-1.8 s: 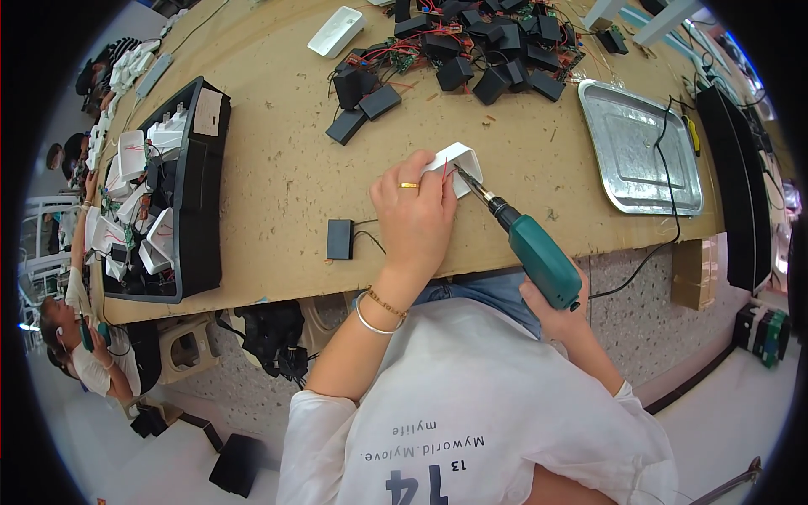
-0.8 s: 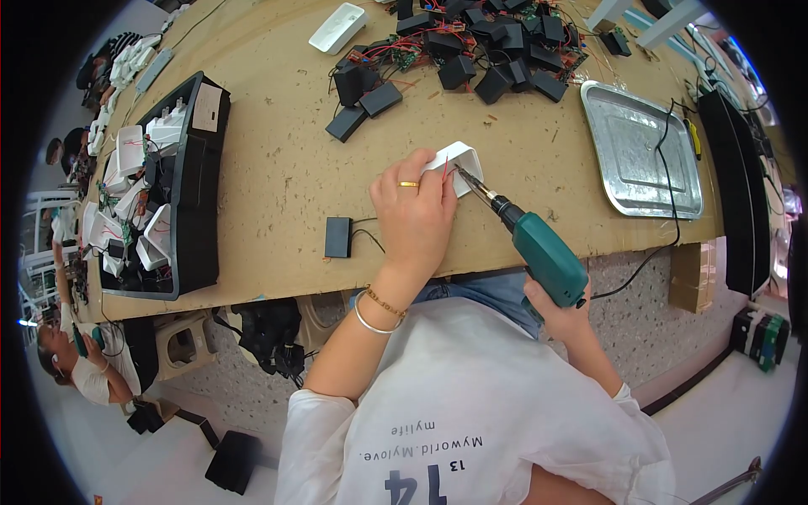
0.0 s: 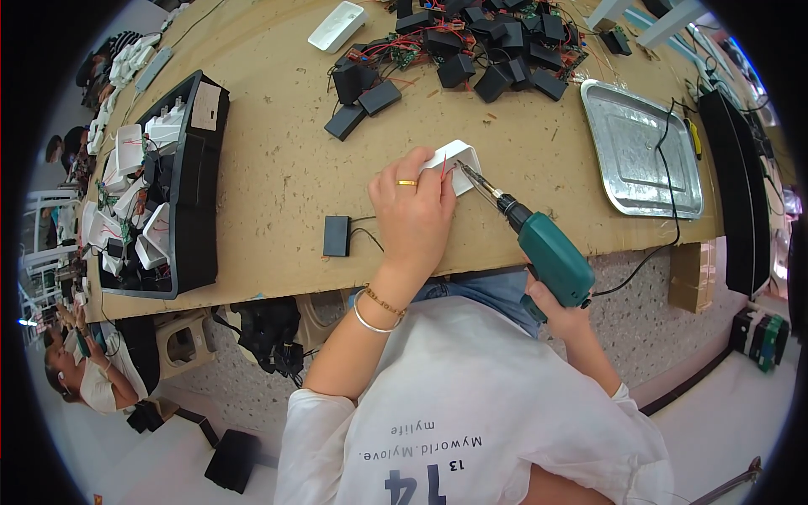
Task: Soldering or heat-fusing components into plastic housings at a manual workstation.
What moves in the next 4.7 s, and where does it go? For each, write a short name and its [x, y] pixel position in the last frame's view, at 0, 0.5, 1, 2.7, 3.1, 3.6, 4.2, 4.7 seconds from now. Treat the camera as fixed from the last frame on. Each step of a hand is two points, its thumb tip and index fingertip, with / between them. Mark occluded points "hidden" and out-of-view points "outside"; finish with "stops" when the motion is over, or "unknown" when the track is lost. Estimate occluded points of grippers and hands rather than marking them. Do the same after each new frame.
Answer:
green soldering gun: [550, 255] [549, 254] [549, 252] [579, 265] [582, 269] [542, 266] [542, 262] [589, 278]
left hand: [446, 182]/[437, 174] [446, 178]/[438, 180] [448, 181]/[439, 177] [445, 201]/[447, 169] [452, 192]/[447, 186] [444, 176]/[438, 174] [448, 174]/[440, 170] [443, 197]/[451, 175]
right hand: [527, 285]/[533, 268] [525, 285]/[531, 267] [526, 281]/[531, 264] [553, 293]/[544, 257] [555, 300]/[544, 258] [519, 295]/[528, 260] [520, 291]/[527, 256] [559, 304]/[552, 258]

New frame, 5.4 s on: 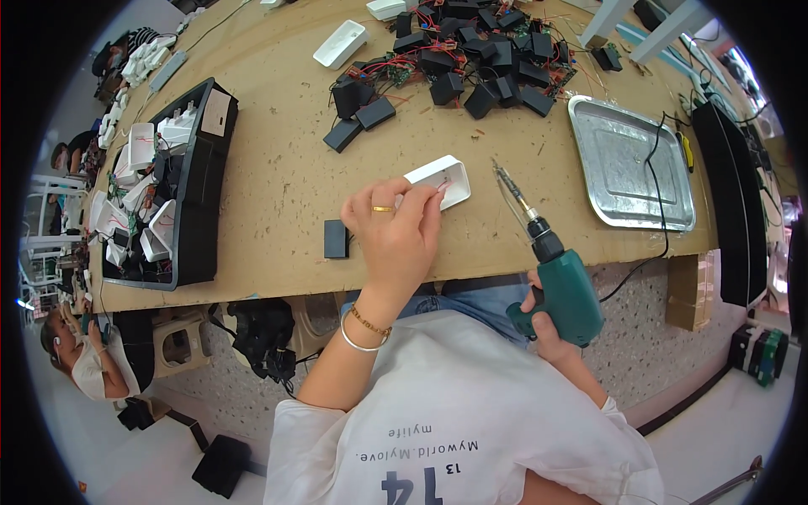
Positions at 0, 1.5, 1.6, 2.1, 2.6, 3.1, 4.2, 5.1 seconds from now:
green soldering gun: [567, 293] [528, 264] [528, 264] [530, 266] [545, 277] [552, 272] [554, 249] [568, 240]
white plastic housing: [340, 43] [340, 43] [340, 43] [340, 43] [340, 43] [340, 43] [340, 43] [427, 164]
left hand: [435, 199]/[430, 197] [439, 189]/[433, 193] [439, 189]/[433, 194] [440, 189]/[434, 193] [441, 192]/[434, 195] [442, 210]/[420, 176] [122, 139]/[106, 146] [423, 192]/[406, 134]
right hand: [534, 316]/[532, 273] [503, 296]/[510, 272] [504, 296]/[511, 271] [506, 295]/[513, 269] [513, 302]/[518, 281] [524, 299]/[522, 265] [528, 269]/[532, 248] [541, 262]/[536, 233]

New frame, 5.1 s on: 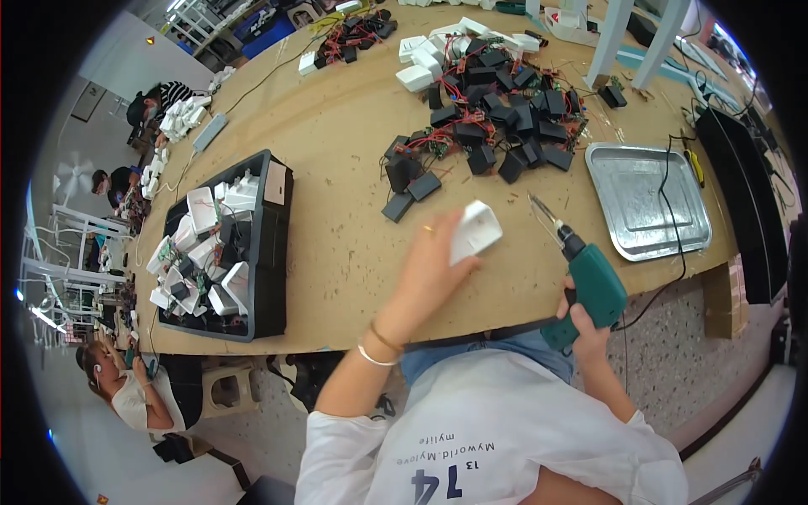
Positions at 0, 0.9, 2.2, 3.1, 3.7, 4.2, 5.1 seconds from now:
green soldering gun: [595, 283] [593, 270] [597, 269] [594, 274] [583, 312] [565, 310] [566, 302]
black box module with wires: hidden [335, 201] [313, 307] [367, 304] [410, 301] stops
black box module with wires: [398, 206] [394, 265] stops
black box module with wires: [424, 186] [392, 232] stops
tangle of black modules and red wires: [407, 162] [385, 186] [363, 188] stops
left hand: [472, 257]/[454, 208] [325, 191]/[328, 187] [357, 265]/[351, 245] [434, 259]/[440, 254] [480, 256]/[473, 256] stops
right hand: [573, 306]/[568, 280] [576, 294]/[569, 273] [579, 293]/[572, 272] [575, 299]/[570, 273] [564, 337]/[564, 304] [544, 337]/[549, 314] [545, 330]/[553, 321]

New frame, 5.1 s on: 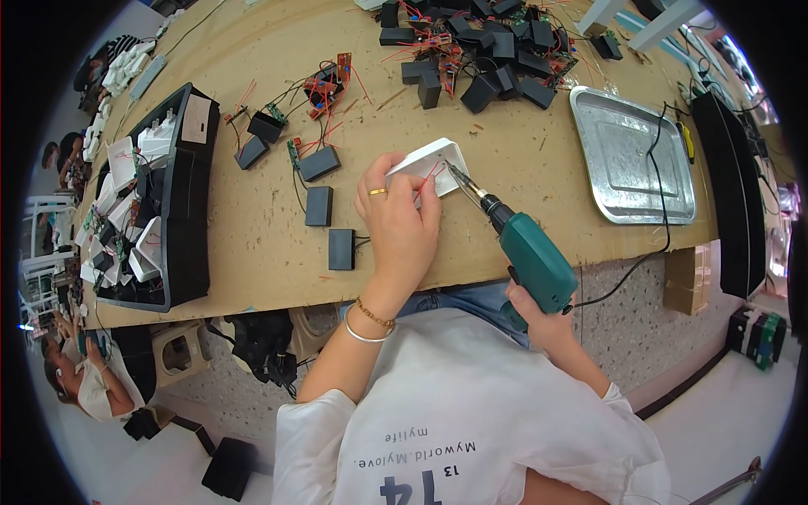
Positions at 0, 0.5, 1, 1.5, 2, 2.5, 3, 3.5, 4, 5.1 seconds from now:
green soldering gun: [534, 258] [537, 256] [537, 255] [536, 253] [541, 251] [542, 251] [544, 251] [550, 255] [546, 258] [537, 255]

